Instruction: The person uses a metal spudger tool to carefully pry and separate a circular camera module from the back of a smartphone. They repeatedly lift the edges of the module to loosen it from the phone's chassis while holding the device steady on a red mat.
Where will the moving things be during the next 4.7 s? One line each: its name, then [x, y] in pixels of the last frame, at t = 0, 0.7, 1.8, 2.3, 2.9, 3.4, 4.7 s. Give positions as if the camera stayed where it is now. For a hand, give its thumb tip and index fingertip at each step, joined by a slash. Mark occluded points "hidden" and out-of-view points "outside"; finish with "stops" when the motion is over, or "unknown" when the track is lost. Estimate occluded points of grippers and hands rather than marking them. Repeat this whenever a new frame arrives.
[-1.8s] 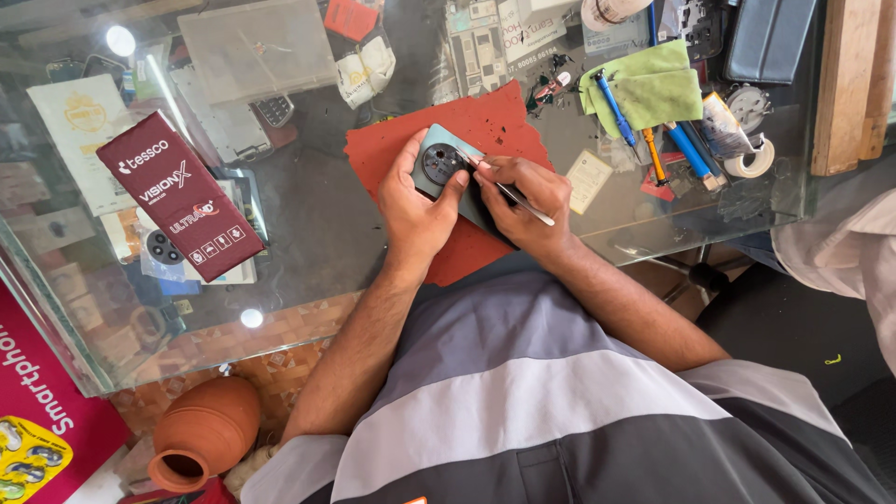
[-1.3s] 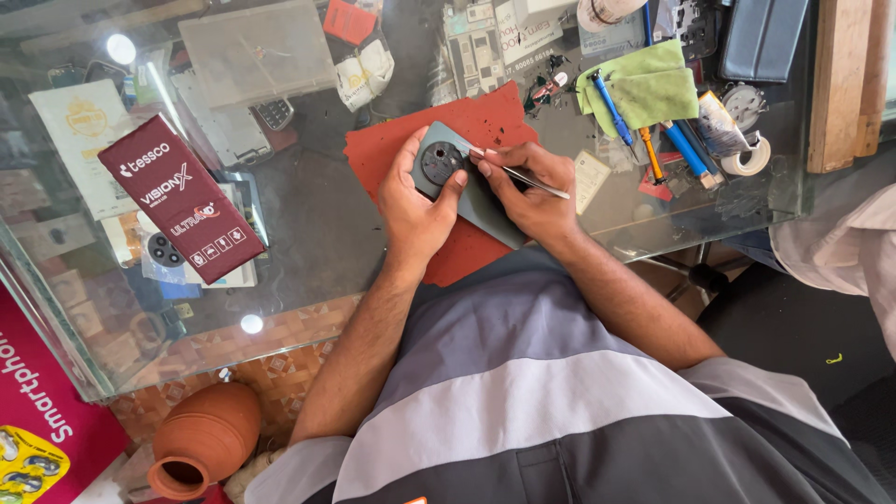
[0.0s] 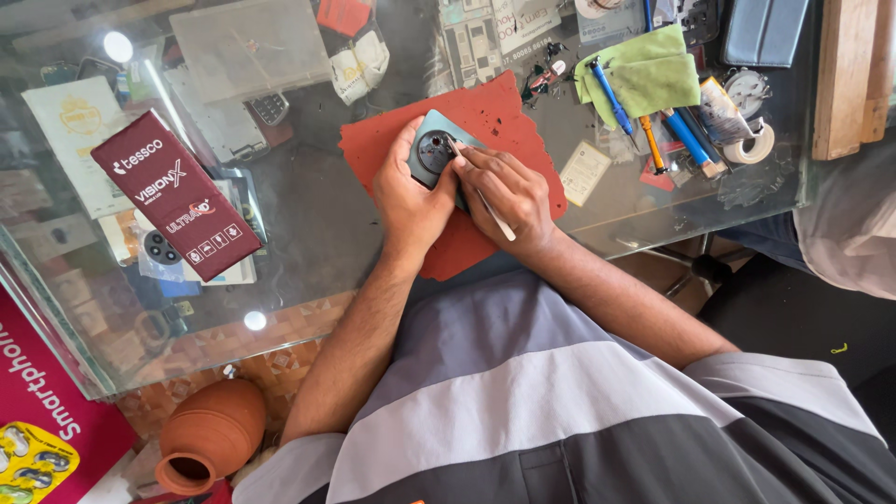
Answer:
teal phone back panel with round camera module: [456, 168] [457, 168] [463, 179] [464, 181] [460, 181] [460, 181] [480, 186]
metal tweezers (prying tool): [483, 193] [479, 196] [506, 174] [517, 171] [492, 183] [491, 185] [549, 133]
right hand: [463, 172]/[464, 166] [473, 182]/[457, 161] [483, 164]/[486, 156] [484, 158]/[488, 150] [465, 167]/[472, 161] [463, 169]/[466, 155] [535, 129]/[537, 132]

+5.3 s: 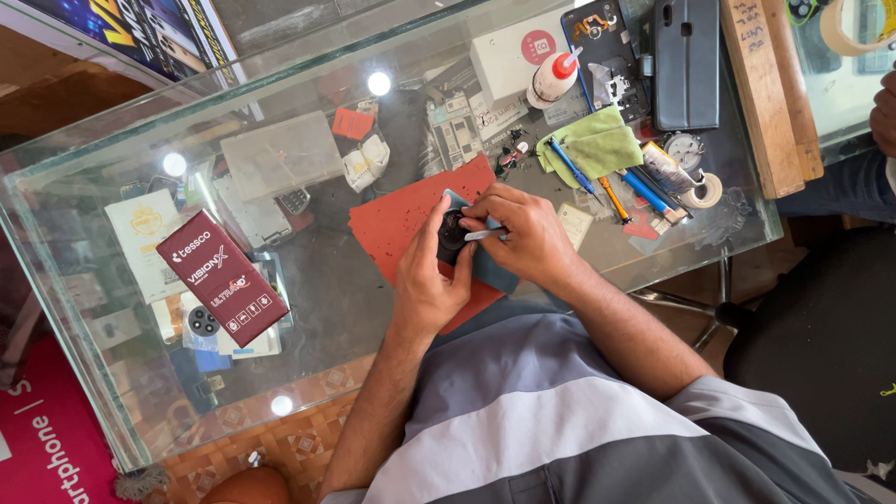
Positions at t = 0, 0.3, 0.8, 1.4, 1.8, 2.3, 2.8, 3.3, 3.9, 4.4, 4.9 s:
teal phone back panel with round camera module: [479, 249] [482, 258] [480, 263] [479, 261] [473, 260] [464, 257] [457, 251] [453, 250] [468, 251] [464, 249] [454, 241]
metal tweezers (prying tool): [490, 234] [477, 251] [476, 247] [520, 206] [506, 190] [469, 248] [465, 256] [465, 261] [508, 206] [475, 248] [471, 244]
left hand: [472, 243]/[442, 194] [471, 253]/[446, 197] [477, 260]/[452, 200] [469, 259]/[440, 204] [461, 265]/[433, 209] [459, 264]/[427, 210] [460, 269]/[432, 219] [457, 273]/[430, 222] [456, 262]/[416, 213] [464, 258]/[428, 213] [461, 264]/[433, 215]
right hand: [474, 229]/[470, 215] [472, 230]/[474, 217] [474, 227]/[480, 212] [504, 193]/[505, 197] [514, 189]/[505, 174] [462, 242]/[464, 229] [460, 250]/[472, 235] [463, 253]/[467, 233] [501, 209]/[503, 197] [470, 247]/[470, 229] [469, 248]/[477, 231]

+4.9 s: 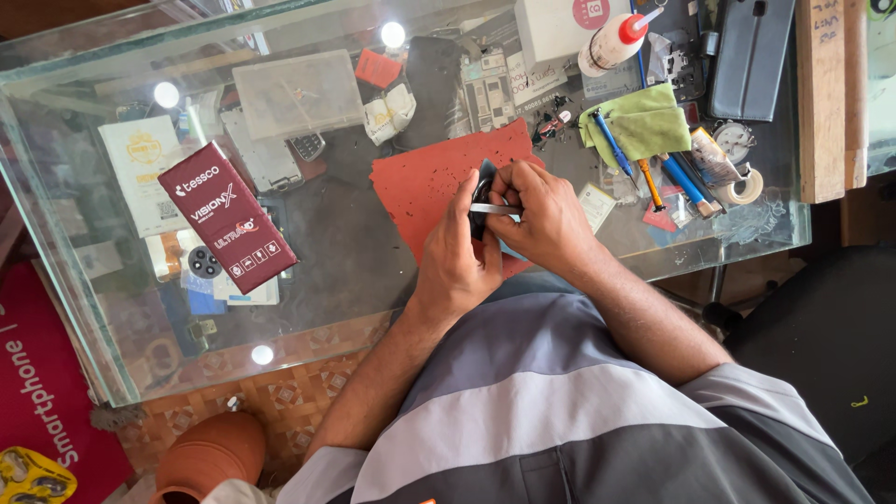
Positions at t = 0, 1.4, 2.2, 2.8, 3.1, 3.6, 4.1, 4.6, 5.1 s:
teal phone back panel with round camera module: [483, 203] [505, 211] [510, 216] [499, 215] [499, 208] [509, 212] stops
metal tweezers (prying tool): [498, 209] [520, 212] [547, 207] [526, 216] [519, 220] [527, 234] [562, 238] [533, 231] [536, 238]
left hand: [487, 228]/[468, 172] [487, 221]/[466, 162] [475, 227]/[464, 165] [471, 231]/[455, 173] [490, 236]/[477, 187] [496, 249]/[484, 206] [487, 246]/[454, 190] [502, 250]/[499, 209] [504, 253]/[493, 210]
right hand: [496, 212]/[508, 195] [507, 214]/[511, 189] [540, 193]/[550, 185] [512, 216]/[512, 194] [515, 221]/[524, 200] [523, 206]/[531, 194] [516, 209]/[528, 191] [524, 213]/[531, 193] [530, 207]/[539, 198]

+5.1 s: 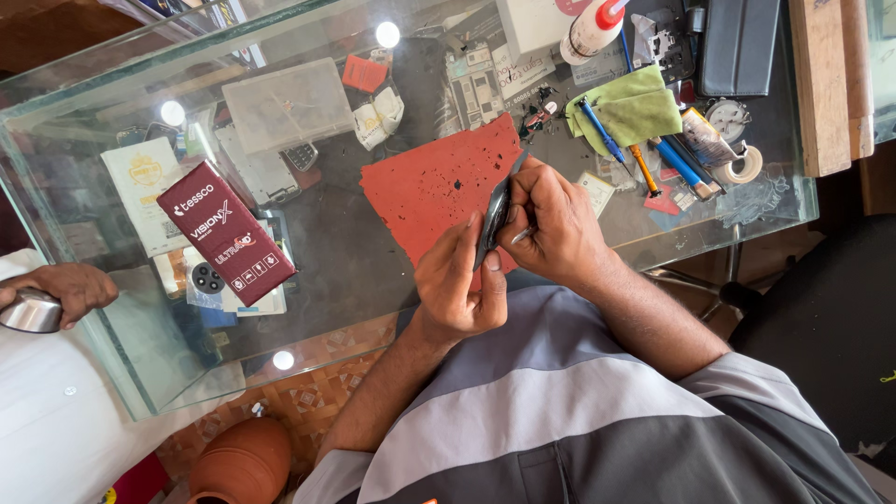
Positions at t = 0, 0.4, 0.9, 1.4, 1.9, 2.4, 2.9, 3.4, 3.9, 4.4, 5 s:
teal phone back panel with round camera module: [498, 214] [498, 214] [485, 210] [471, 219] [477, 215] [484, 212] [485, 216] [472, 235] [465, 234] [465, 230] [457, 234]
metal tweezers (prying tool): [524, 234] [529, 232] [527, 232] [497, 232] [505, 226] [550, 201] [537, 214] [552, 153] [545, 159] [520, 193] [489, 228]
left hand: [490, 251]/[473, 210] [488, 249]/[470, 203] [453, 238]/[429, 193] [464, 253]/[453, 220] [467, 250]/[461, 213] [446, 225]/[432, 183] [446, 220]/[436, 183] [435, 209]/[423, 172] [440, 197]/[419, 168] [437, 193]/[419, 169] [428, 193]/[412, 169]
right hand: [517, 204]/[523, 194] [521, 205]/[527, 196] [488, 212]/[495, 188] [484, 215]/[492, 201] [494, 206]/[501, 194] [525, 187]/[528, 194] [516, 194]/[515, 185] [532, 153]/[554, 153] [543, 164]/[529, 151] [505, 194]/[521, 181] [475, 221]/[472, 216]

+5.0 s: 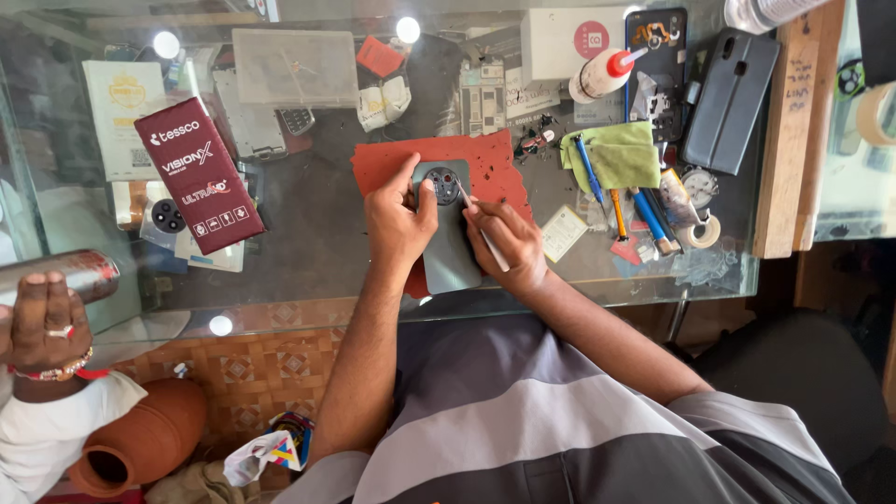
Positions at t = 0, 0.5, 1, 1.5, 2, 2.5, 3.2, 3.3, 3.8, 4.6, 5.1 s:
teal phone back panel with round camera module: [448, 227] [445, 218] [453, 215] [459, 218] [454, 217] [475, 208] [493, 193] [492, 192] [495, 188] [491, 190] [484, 197]
metal tweezers (prying tool): [483, 228] [469, 231] [494, 213] [496, 211] [475, 225] [537, 197] [504, 212] [502, 212] [485, 215] [481, 216] [477, 227]
left hand: [429, 179]/[419, 151] [431, 176]/[422, 146] [435, 174]/[422, 153] [433, 168]/[431, 159] [432, 167]/[432, 159] [430, 161]/[432, 158] [443, 168]/[451, 177] [444, 167]/[453, 176] [444, 165]/[451, 169] [438, 167]/[447, 173] [433, 179]/[444, 192]
right hand: [470, 218]/[470, 212] [459, 207]/[457, 201] [469, 187]/[477, 186] [479, 194]/[485, 187] [462, 197]/[462, 194] [512, 180]/[519, 173] [481, 195]/[494, 194] [479, 194]/[492, 196] [464, 184]/[474, 189] [466, 203]/[465, 192] [460, 206]/[468, 213]

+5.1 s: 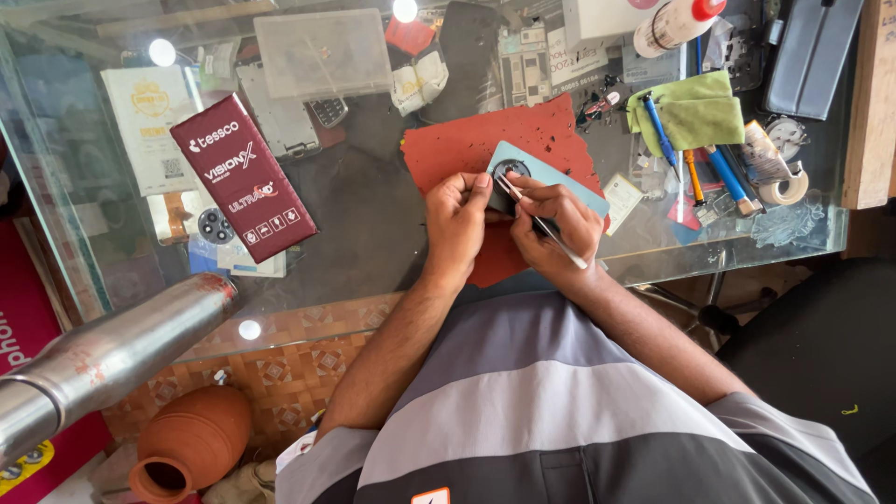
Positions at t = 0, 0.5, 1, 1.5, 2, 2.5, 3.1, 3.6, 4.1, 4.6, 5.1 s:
teal phone back panel with round camera module: [543, 189] [542, 191] [543, 192] [540, 187] [517, 194] [522, 193] [533, 197] [527, 220] [529, 207] [530, 201] [536, 193]
metal tweezers (prying tool): [542, 223] [525, 225] [525, 229] [538, 218] [526, 223] [541, 214] [462, 296] [601, 206] [594, 202] [590, 204] [606, 188]
left hand: [485, 175]/[496, 187] [483, 175]/[493, 184] [482, 176]/[493, 183] [488, 174]/[494, 178] [483, 174]/[487, 168] [488, 176]/[491, 168] [492, 177]/[488, 166] [496, 181]/[491, 182] [496, 179]/[493, 159] [495, 179]/[486, 148] [504, 179]/[487, 137]
right hand: [521, 202]/[532, 208] [507, 199]/[516, 210] [508, 197]/[515, 211] [512, 192]/[526, 198] [501, 199]/[508, 198] [521, 197]/[526, 194] [451, 312]/[434, 301] [570, 190]/[573, 185] [562, 195]/[570, 179] [560, 193]/[564, 177] [591, 176]/[588, 159]

